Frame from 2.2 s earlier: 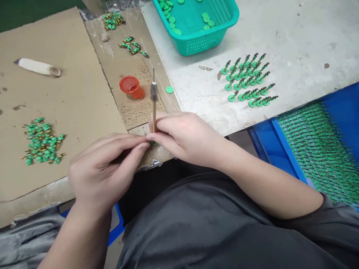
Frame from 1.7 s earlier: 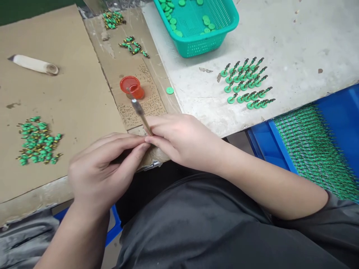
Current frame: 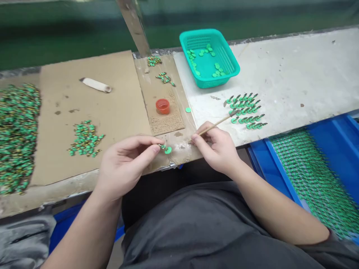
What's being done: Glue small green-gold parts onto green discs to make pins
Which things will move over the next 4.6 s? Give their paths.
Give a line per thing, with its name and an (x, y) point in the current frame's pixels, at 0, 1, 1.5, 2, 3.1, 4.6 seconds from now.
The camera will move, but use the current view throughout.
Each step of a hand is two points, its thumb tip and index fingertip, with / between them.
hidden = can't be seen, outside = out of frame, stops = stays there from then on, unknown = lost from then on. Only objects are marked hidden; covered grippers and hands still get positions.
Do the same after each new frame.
wooden glue brush: (216, 124) (268, 171) (279, 172) (244, 151) (173, 80) (187, 107)
green disc: (168, 150) (246, 124) (242, 125) stops
small green-gold part: (163, 147) (248, 121) (245, 123) stops
green disc: (188, 110) (188, 110) (187, 108) (179, 143) (172, 145) (175, 146)
left hand: (162, 144)/(162, 145) (248, 119)/(241, 121) (198, 107)/(193, 107) (184, 137)/(178, 140) (163, 162)/(171, 152) (160, 168)/(172, 155)
right hand: (190, 137)/(195, 142) (251, 170)/(248, 177) (260, 173)/(258, 180) (240, 177)/(240, 140) (159, 74)/(164, 81) (165, 110)/(172, 119)

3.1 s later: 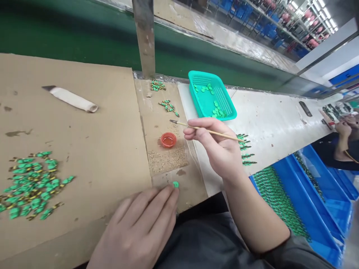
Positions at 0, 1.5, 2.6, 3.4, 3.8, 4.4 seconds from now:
wooden glue brush: (205, 130) (207, 151) (216, 208) (223, 158) (197, 121) (220, 132)
left hand: (168, 211)/(177, 196) (163, 219)/(177, 198) (168, 232)/(181, 207) (167, 219)/(179, 193) (167, 218)/(178, 198) (169, 217)/(177, 197)
right hand: (197, 126)/(189, 124) (181, 149)/(185, 159) (187, 194)/(188, 203) (197, 155)/(195, 159) (164, 127)/(173, 142) (171, 133)/(179, 150)

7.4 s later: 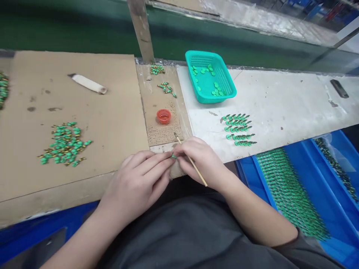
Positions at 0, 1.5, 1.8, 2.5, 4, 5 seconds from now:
wooden glue brush: (191, 160) (198, 166) (200, 165) (201, 181) (211, 130) (204, 126)
small green-gold part: hidden hidden outside (158, 159) (172, 153) (171, 154)
left hand: (168, 169)/(180, 160) outside outside (166, 158)/(163, 162) (167, 155)/(168, 153) (167, 155)/(167, 155)
right hand: (182, 157)/(175, 160) (180, 159)/(178, 162) (181, 159)/(179, 162) (160, 169)/(169, 177) (199, 138)/(197, 138) (197, 139)/(200, 149)

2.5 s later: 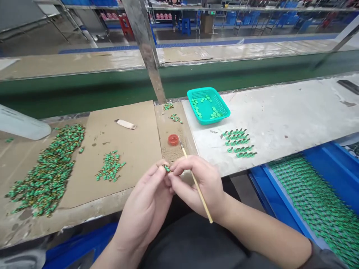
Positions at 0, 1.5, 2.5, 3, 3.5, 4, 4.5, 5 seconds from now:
wooden glue brush: (196, 183) (209, 146) (203, 143) (189, 148) (198, 149) (197, 149) (203, 155) (199, 155)
small green-gold part: (167, 168) (181, 167) (180, 168) (181, 169) (174, 172) hidden hidden hidden
left hand: (170, 166)/(171, 172) (177, 170)/(178, 168) (177, 169)/(176, 169) (179, 170)/(180, 170) (172, 171)/(172, 173) (177, 186)/(183, 183) stops
right hand: (169, 176)/(174, 180) (199, 153)/(197, 153) (198, 154)/(201, 162) (185, 163)/(192, 170) (188, 159)/(197, 166) (189, 158)/(197, 167) (185, 164)/(187, 168) (184, 163)/(185, 167)

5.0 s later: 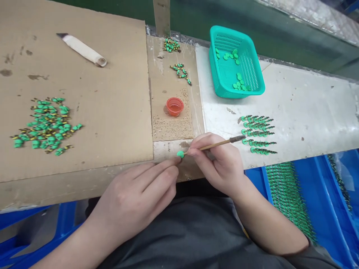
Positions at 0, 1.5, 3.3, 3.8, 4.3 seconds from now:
wooden glue brush: (218, 144) (215, 134) (216, 119) (188, 111) (165, 119)
left hand: (171, 176)/(176, 176) (170, 173)/(178, 173) (171, 157)/(170, 152) unknown
right hand: (189, 151)/(190, 158) (193, 143)/(199, 153) (197, 143)/(200, 153) (177, 141)/(178, 147) (176, 145)/(170, 152)

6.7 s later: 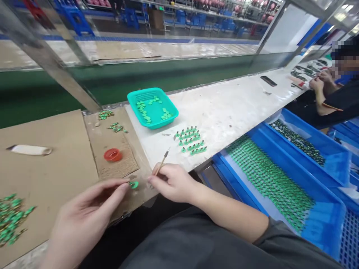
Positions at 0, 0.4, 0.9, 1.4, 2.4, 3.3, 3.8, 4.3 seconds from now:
wooden glue brush: (162, 163) (165, 156) (152, 166) (151, 167) (157, 169) (155, 190) (184, 166) (207, 178)
green disc: (135, 185) (143, 186) (145, 187) (144, 188) (145, 188) (142, 185) (144, 186) (186, 160)
small green-gold part: (131, 184) (140, 186) (143, 187) hidden hidden hidden (142, 187) hidden
left hand: (127, 181)/(126, 183) (139, 191)/(142, 182) (140, 190)/(142, 187) (140, 190)/(142, 191) (138, 190)/(141, 194) (137, 190)/(137, 200) (138, 192)/(142, 188) (182, 163)/(179, 163)
right hand: (139, 182)/(152, 183) (146, 175)/(158, 182) (135, 183)/(149, 190) (136, 183)/(146, 191) (135, 188)/(146, 193) (134, 193)/(144, 199) (159, 179)/(165, 187) (192, 185)/(196, 195)

